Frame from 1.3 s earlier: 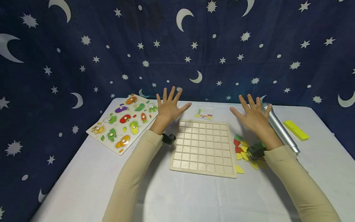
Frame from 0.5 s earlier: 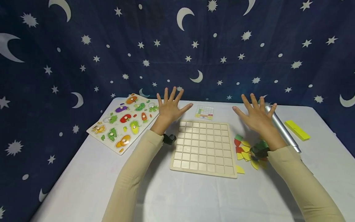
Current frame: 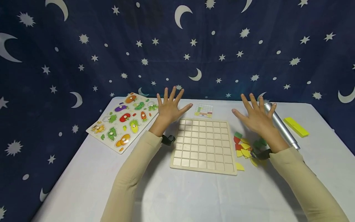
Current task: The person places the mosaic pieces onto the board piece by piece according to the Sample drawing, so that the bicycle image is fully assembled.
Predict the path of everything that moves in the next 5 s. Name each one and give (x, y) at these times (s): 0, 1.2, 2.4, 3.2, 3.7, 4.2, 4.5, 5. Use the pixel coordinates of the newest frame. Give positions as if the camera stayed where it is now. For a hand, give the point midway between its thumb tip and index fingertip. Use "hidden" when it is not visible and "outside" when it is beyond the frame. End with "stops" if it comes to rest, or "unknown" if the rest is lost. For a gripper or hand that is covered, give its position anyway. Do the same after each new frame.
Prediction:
left hand: (189, 97) (184, 115) (177, 137) stops
right hand: (240, 101) (237, 122) (239, 136) (240, 135) (240, 136) (241, 136) (240, 134) (236, 132)

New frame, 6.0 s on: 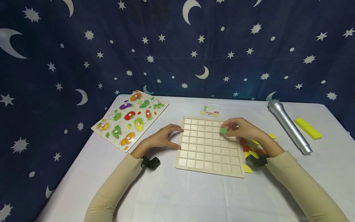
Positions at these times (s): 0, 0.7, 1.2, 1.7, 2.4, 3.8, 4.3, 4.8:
green square mosaic tile: (223, 130) (209, 132) (202, 133) (195, 133) stops
right hand: (224, 132) (211, 133) (204, 135) (197, 135) (197, 134) (202, 134) (213, 133) (230, 132)

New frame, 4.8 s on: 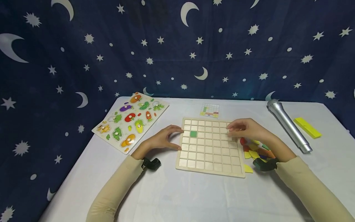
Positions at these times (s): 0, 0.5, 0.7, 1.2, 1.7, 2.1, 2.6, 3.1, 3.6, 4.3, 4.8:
green square mosaic tile: (266, 147) (266, 147) (266, 147) (266, 147) (266, 146) (262, 146) (262, 145) (261, 144) (256, 144) (238, 140) (222, 139)
right hand: (230, 132) (249, 133) (256, 135) (270, 143) (269, 147) (266, 147) (265, 147) (265, 146) (259, 145) (240, 142) (224, 141)

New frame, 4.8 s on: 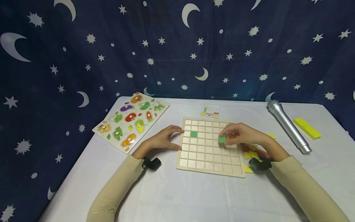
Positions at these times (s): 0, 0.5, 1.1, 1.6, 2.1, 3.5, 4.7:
green square mosaic tile: (222, 139) (209, 141) (199, 143) (196, 142) (196, 141) stops
right hand: (225, 141) (211, 143) (200, 145) (198, 143) (199, 143) (205, 139) (238, 135)

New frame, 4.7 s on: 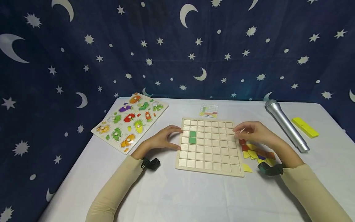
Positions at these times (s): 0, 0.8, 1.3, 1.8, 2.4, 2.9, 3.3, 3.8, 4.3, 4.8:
green square mosaic tile: (266, 142) (266, 142) (266, 142) (267, 142) (264, 141) (259, 138) (251, 137) (238, 139) (227, 143) (215, 147)
right hand: (237, 134) (257, 139) (265, 140) (266, 143) (266, 142) (261, 139) (252, 138) (239, 140) (228, 144) (216, 149)

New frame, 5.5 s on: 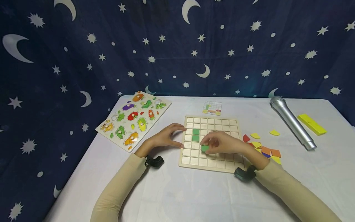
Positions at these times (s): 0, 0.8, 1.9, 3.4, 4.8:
green square mosaic tile: (205, 148) (197, 145) stops
right hand: (205, 150) (198, 148) (200, 146) (229, 135) (258, 136)

